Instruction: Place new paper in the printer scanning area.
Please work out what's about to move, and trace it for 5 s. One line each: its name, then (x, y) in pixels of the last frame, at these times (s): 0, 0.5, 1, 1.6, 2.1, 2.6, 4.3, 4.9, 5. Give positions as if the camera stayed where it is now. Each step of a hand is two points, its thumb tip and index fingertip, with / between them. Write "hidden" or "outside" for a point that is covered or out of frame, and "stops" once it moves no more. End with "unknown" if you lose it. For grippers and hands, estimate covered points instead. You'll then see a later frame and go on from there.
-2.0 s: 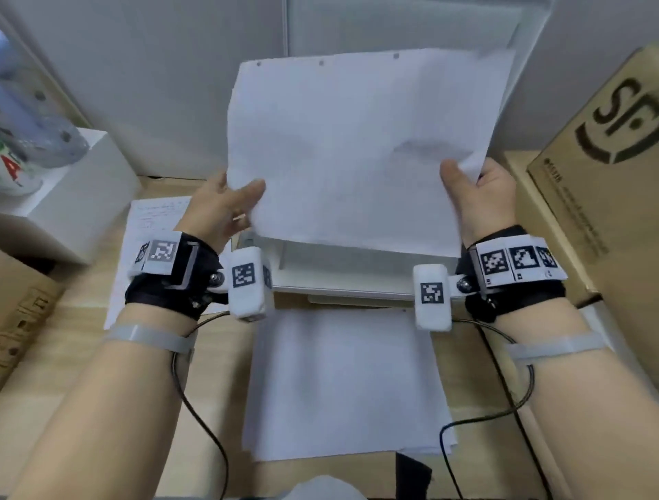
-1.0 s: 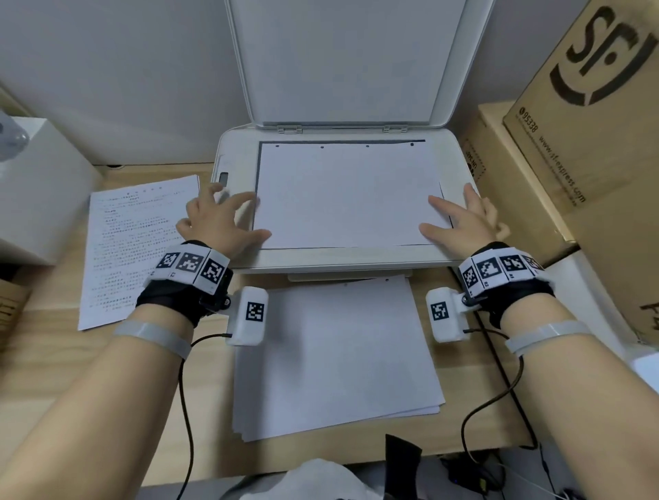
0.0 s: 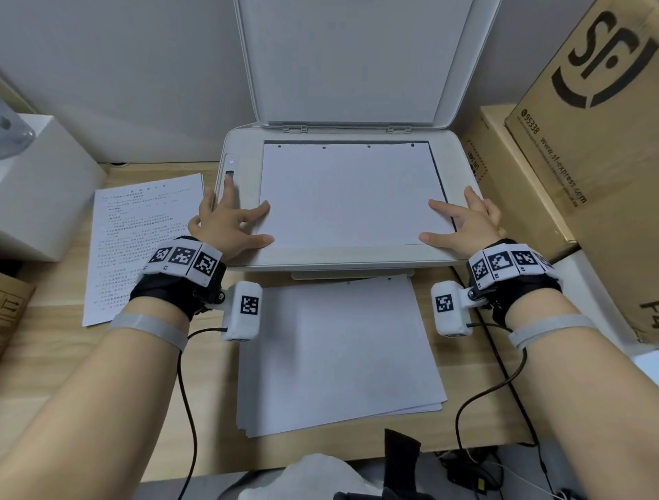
right hand: (418, 235)/(429, 202) (424, 233)/(433, 202) (426, 234)/(436, 198) (330, 222)/(337, 200) (279, 198)/(288, 186) (370, 166)/(397, 161) (339, 176)/(361, 171) (374, 210)/(382, 200) (400, 213)/(405, 206)

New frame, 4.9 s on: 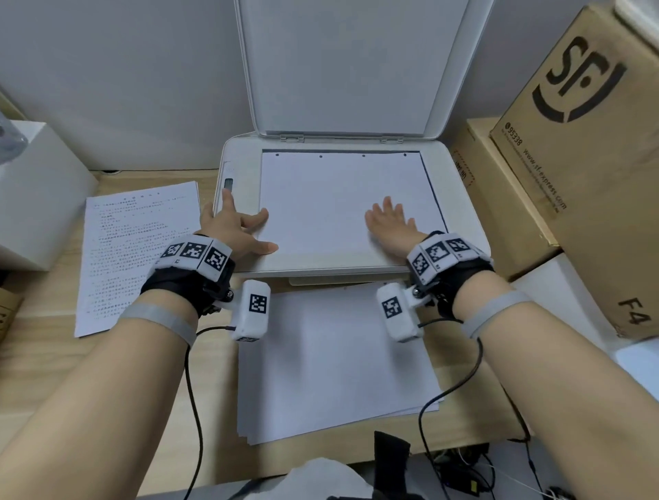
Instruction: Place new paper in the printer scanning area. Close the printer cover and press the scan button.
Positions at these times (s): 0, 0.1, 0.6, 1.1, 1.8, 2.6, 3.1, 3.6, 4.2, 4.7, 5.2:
white HP printer cover: (358, 54) (358, 54) (358, 54) (356, 46) (365, 114) (349, 198) stops
left hand: (273, 245)/(263, 210) (272, 246)/(262, 211) (286, 132)/(260, 110) (260, 20)/outside (199, 92)/(233, 92) (264, 230)/(253, 224) (258, 224)/(242, 201) (178, 224)/(215, 197) (208, 211)/(221, 198) (264, 220)/(214, 213) (265, 224)/(209, 220)
right hand: (370, 217)/(376, 208) (394, 220)/(398, 213) (395, 124)/(413, 119) (455, 24)/(498, 14) (531, 80)/(525, 91) (452, 221)/(463, 214) (450, 222)/(459, 209) (448, 222)/(457, 206) (447, 221)/(458, 205) (438, 215)/(457, 203) (434, 209)/(471, 198)

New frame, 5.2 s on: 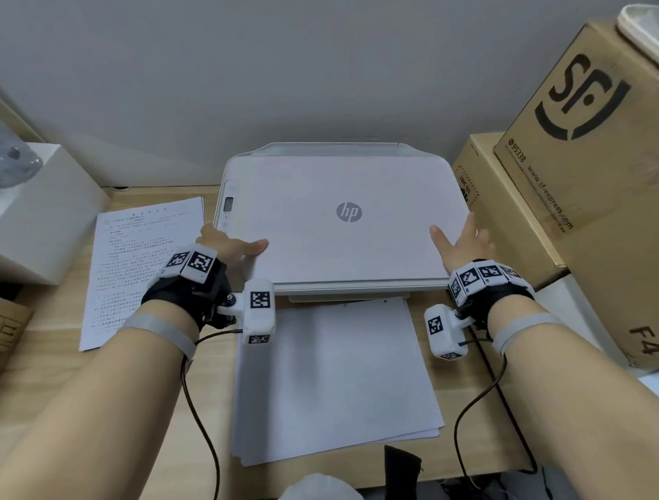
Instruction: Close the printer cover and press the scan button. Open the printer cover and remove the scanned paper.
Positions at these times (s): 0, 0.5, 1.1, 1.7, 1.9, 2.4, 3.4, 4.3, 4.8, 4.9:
left hand: (264, 241)/(210, 236) (262, 241)/(209, 236) (262, 241)/(210, 235) (263, 241)/(209, 234) (263, 241)/(209, 234) (263, 241)/(209, 234) (263, 240)/(211, 234) (258, 242)/(230, 221) (254, 225)/(244, 219) (251, 214)/(232, 211)
right hand: (435, 227)/(475, 215) (435, 227)/(465, 212) (435, 227)/(464, 212) (434, 227)/(464, 212) (435, 227)/(465, 212) (435, 226)/(465, 211) (435, 227)/(473, 215) (438, 238)/(470, 224) (465, 218)/(467, 228) (473, 211)/(470, 223)

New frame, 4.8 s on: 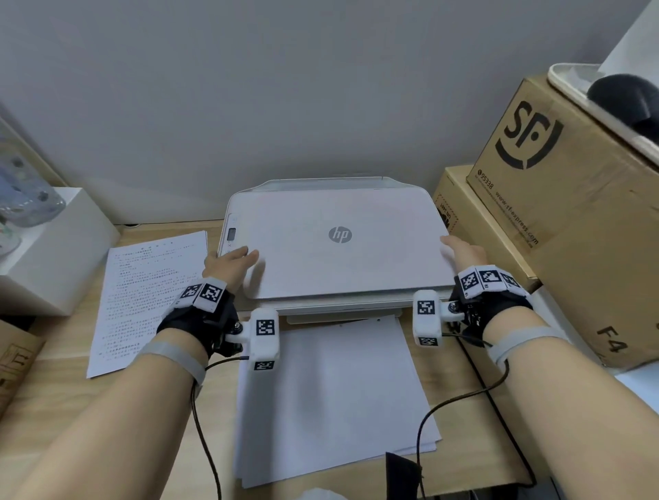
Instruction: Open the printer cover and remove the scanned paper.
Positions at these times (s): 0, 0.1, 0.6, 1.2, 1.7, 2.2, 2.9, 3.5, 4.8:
hole-punched paper sheet: hidden hidden (336, 244) (336, 244) (336, 244) (338, 243) (341, 237) (350, 231) (326, 390)
white HP printer cover: (340, 237) (340, 233) (348, 166) (338, 116) stops
left hand: (255, 252)/(246, 247) (252, 242)/(235, 241) (224, 167)/(236, 169) (259, 166)/(240, 130) (269, 174)/(230, 142) (287, 279)/(268, 235) (287, 278)/(269, 236) (247, 260)/(218, 240) (246, 405)/(238, 397)
right hand: (441, 238)/(446, 247) (448, 232)/(447, 243) (491, 162)/(463, 171) (435, 115)/(430, 132) (411, 146)/(431, 139) (391, 259)/(419, 231) (399, 235)/(404, 208) (421, 255)/(421, 238) (386, 382)/(388, 364)

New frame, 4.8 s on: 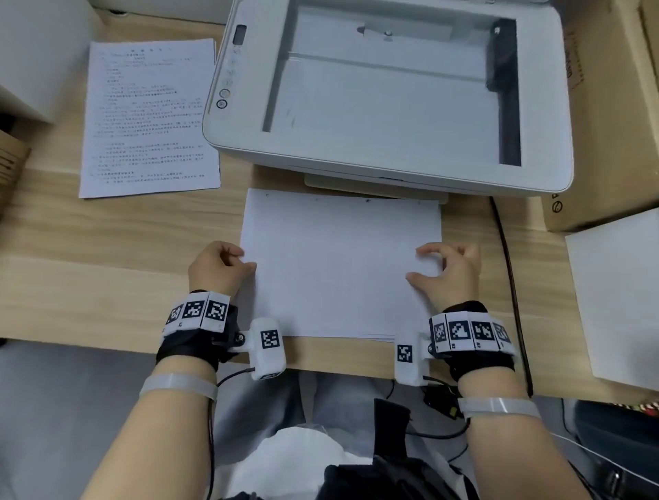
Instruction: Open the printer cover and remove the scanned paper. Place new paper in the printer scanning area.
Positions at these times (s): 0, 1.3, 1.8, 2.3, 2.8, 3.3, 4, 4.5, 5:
printed paper sheet: (150, 115) (145, 113) (132, 106) (105, 47) outside (391, 75) (393, 81) stops
left hand: (250, 261)/(241, 252) (105, 167)/(88, 166) (65, 145)/(63, 154) outside/(21, 7) (212, 24)/outside (293, 85)/(273, 57) (290, 116)/(287, 73) (288, 122)/(285, 78) (293, 124)/(289, 81)
right hand: (406, 273)/(414, 255) (201, 185)/(209, 166) (173, 187)/(191, 156) (139, 94)/(147, 78) outside (491, 119)/(515, 75) (478, 139)/(495, 106) (480, 142)/(500, 106) (482, 147)/(503, 108)

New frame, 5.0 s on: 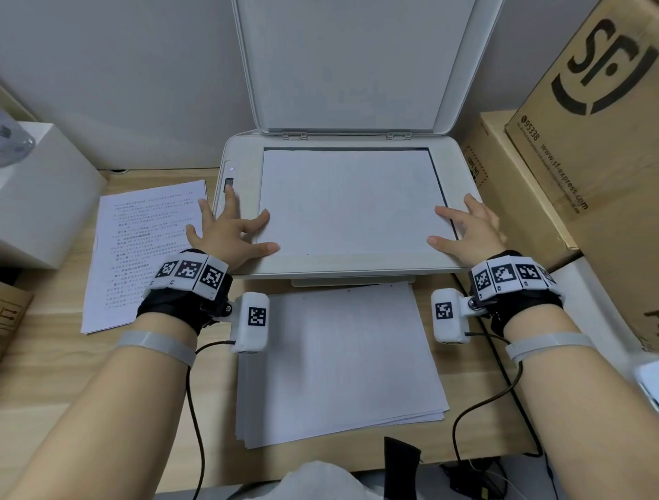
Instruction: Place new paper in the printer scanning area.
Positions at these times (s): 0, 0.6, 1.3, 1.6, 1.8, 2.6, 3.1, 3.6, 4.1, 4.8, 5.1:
left hand: (277, 244)/(269, 212) (278, 244)/(269, 213) (274, 243)/(267, 212) (275, 245)/(267, 215) (277, 246)/(271, 224) (272, 229)/(268, 216) (270, 228)/(268, 200) (271, 229)/(268, 203) (275, 234)/(268, 205) (272, 234)/(269, 226) (275, 239)/(270, 220)
right hand: (428, 238)/(435, 208) (427, 238)/(435, 208) (271, 245)/(272, 216) (359, 234)/(373, 208) (398, 219)/(424, 203) (406, 176)/(420, 177) (262, 167)/(278, 167) (342, 142)/(362, 153) (368, 195)/(381, 190) (267, 231)/(286, 214) (374, 224)/(395, 207)

